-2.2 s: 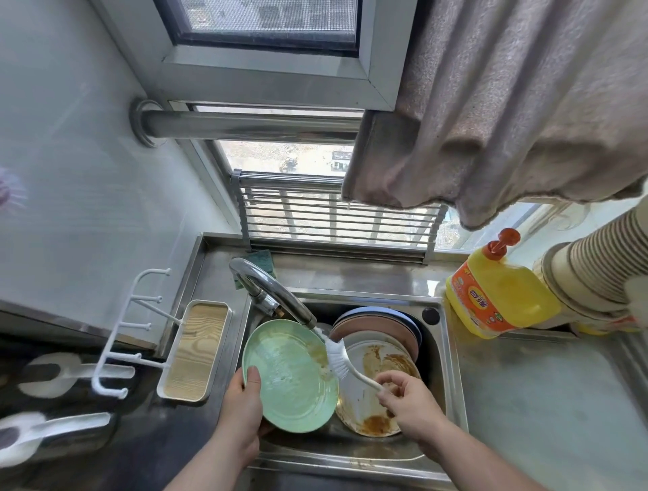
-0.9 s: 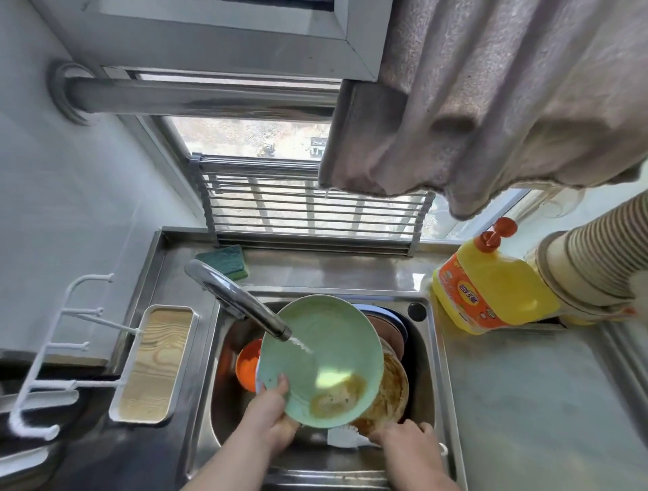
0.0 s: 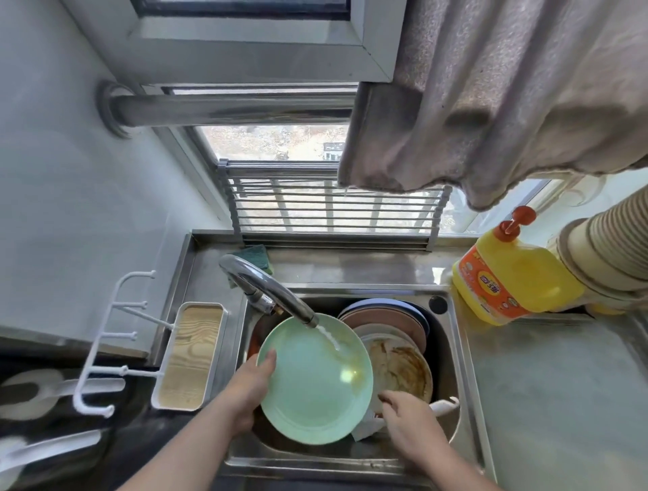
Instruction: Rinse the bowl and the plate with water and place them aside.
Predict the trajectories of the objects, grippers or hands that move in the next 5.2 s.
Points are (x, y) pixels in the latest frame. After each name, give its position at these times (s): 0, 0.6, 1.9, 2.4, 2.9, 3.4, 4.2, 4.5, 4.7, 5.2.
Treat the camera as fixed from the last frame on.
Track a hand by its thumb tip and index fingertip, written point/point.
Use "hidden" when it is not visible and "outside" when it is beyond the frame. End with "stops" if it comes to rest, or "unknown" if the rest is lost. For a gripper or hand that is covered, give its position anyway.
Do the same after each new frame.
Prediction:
light green plate: (315, 379) (388, 367) (380, 342) (324, 337) (325, 335) (318, 314) (325, 367) (346, 371) (350, 391) (352, 391)
white dish brush: (397, 416) (345, 385) stops
left hand: (273, 350)/(284, 354) (309, 328)/(336, 336) (336, 341)/(342, 318) (280, 366)/(303, 334) (290, 384)/(299, 357) (295, 366)/(301, 329) (288, 322)/(301, 329) (305, 339)/(317, 355) (313, 363)/(324, 381) (305, 388)/(323, 394)
right hand: (387, 401)/(377, 395) (440, 362)/(422, 357) (430, 332)/(424, 316) (385, 349)/(376, 346) (403, 325)/(386, 315) (377, 355)/(367, 343) (381, 369)/(365, 366) (400, 370)/(396, 362) (402, 394)/(400, 384) (410, 378)/(401, 379)

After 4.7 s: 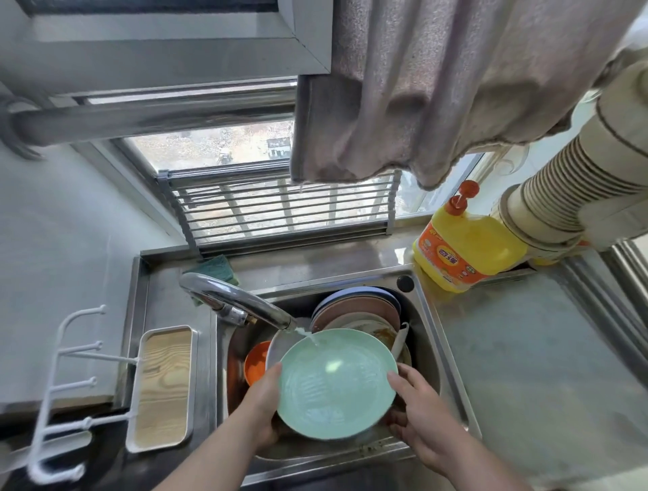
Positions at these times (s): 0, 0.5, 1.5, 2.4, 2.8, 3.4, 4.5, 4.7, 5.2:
light green plate: (337, 384) (340, 384) (322, 378) (325, 404) (295, 405) (304, 347) (305, 351) (338, 367) (330, 385)
left hand: (297, 365)/(310, 380) (292, 392)/(312, 393) (275, 413)/(280, 373) (283, 390)/(292, 410) (247, 420)/(266, 404) (273, 396)/(284, 367) (265, 377)/(271, 366) (297, 388)/(303, 376) (291, 402)/(296, 403)
right hand: (387, 375)/(383, 366) (392, 359)/(384, 361) (377, 358)/(368, 335) (371, 398)/(354, 415) (338, 384)/(312, 399) (354, 378)/(343, 361) (349, 366)/(345, 350) (385, 373)/(377, 355) (380, 352)/(366, 371)

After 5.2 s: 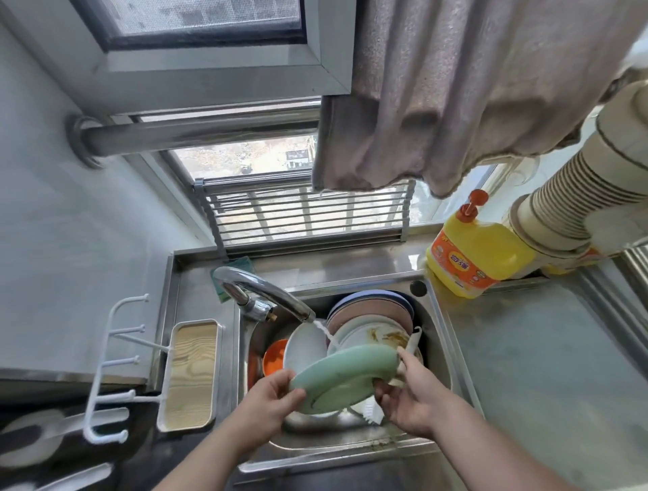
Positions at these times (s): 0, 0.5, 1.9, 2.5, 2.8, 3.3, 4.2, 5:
light green plate: (344, 379) (342, 362) (351, 334) (333, 374) (299, 405) (289, 392) (353, 399) (301, 389)
white dish brush: (401, 365) (401, 365) (401, 365) (401, 365) (409, 359) (432, 361) hidden hidden
left hand: (308, 391)/(312, 392) (317, 350)/(322, 346) (317, 336)/(330, 333) (304, 371)/(307, 370) (283, 404)/(278, 383) (276, 411)/(280, 385) (361, 440)/(348, 367) (289, 389)/(283, 387)
right hand: (392, 350)/(379, 369) (396, 387)/(386, 405) (390, 343)/(380, 345) (395, 369)/(390, 375) (413, 369)/(402, 362) (413, 363)/(411, 370) (424, 435)/(395, 415) unknown

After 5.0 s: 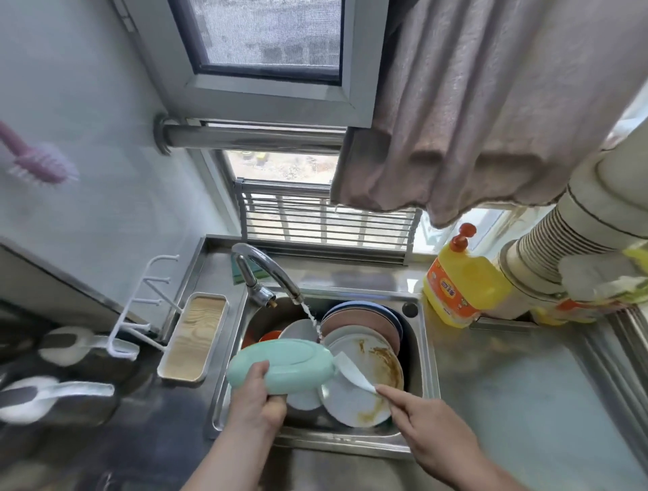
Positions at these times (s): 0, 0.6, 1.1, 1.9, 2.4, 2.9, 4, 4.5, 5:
light green plate: (281, 366) (287, 384) (277, 381) (301, 396) (342, 394) (359, 372) (323, 339) (295, 351) (298, 334)
white dish brush: (272, 352) (402, 371) (399, 347) (396, 326) (398, 302) (400, 273) (365, 336) (320, 309) (320, 309)
left hand: (271, 361)/(267, 363) (261, 385)/(268, 380) (243, 382)/(253, 382) (272, 395)/(292, 393) (325, 404)/(322, 370) (365, 395)/(358, 369) (300, 363)/(305, 344) (272, 385)/(290, 366) (265, 339)/(281, 337)

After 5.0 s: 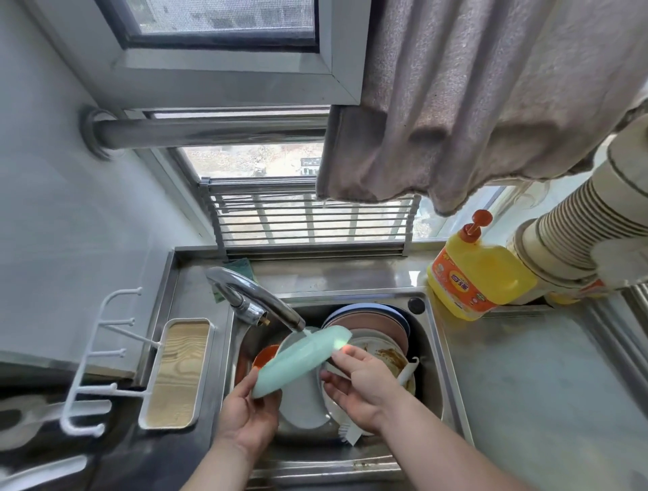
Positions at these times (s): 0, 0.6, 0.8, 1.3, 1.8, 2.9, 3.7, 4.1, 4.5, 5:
light green plate: (301, 360) (340, 341) (360, 352) (372, 385) (322, 396) (351, 383) (283, 374) (317, 394) (362, 390) (379, 410)
left hand: (263, 379)/(280, 362) (301, 332)/(312, 331) (318, 337)/(329, 339) (326, 350)/(343, 359) (278, 376)/(285, 389) (304, 406)/(312, 353) (250, 359)/(249, 340) (278, 397)/(298, 400) (317, 408)/(336, 411) (336, 420)/(354, 417)
right hand: (329, 355)/(325, 349) (377, 343)/(371, 346) (405, 361)/(398, 362) (424, 396)/(411, 380) (379, 391)/(356, 370) (392, 394)/(387, 371) (333, 398)/(321, 376) (361, 373)/(356, 377) (404, 361)/(400, 372) (422, 381)/(412, 394)

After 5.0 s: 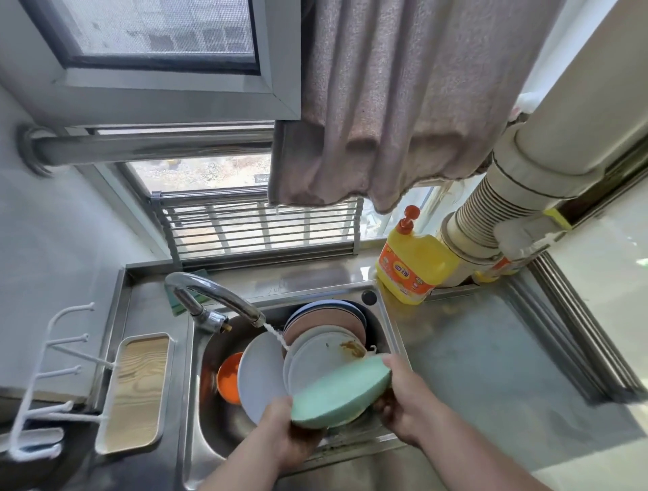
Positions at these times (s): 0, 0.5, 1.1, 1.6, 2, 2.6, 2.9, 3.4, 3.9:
light green plate: (341, 392) (347, 381) (461, 354) (474, 352) stops
white dish brush: (370, 352) (370, 352) (370, 352) (370, 352) (342, 385) (343, 392) (369, 381) (375, 385) (370, 390)
white plate with sauce stains: (324, 364) (324, 364) (324, 364) (324, 364) (324, 364) (331, 365) (300, 372) (273, 388) (272, 392)
left hand: (303, 408)/(320, 403) (310, 399)/(327, 395) (416, 338)/(413, 340) (363, 368)/(371, 365) (291, 388)/(290, 373) (295, 378)/(299, 374) (263, 365)/(268, 352) (230, 359)/(248, 362) (247, 346)/(264, 348)
right hand: (376, 358)/(369, 372) (389, 355)/(377, 368) (507, 366)/(496, 357) (491, 362)/(481, 339) (361, 357)/(346, 343) (369, 379)/(365, 378) (396, 374)/(386, 374) (392, 415)/(393, 422) (388, 418)/(389, 432)

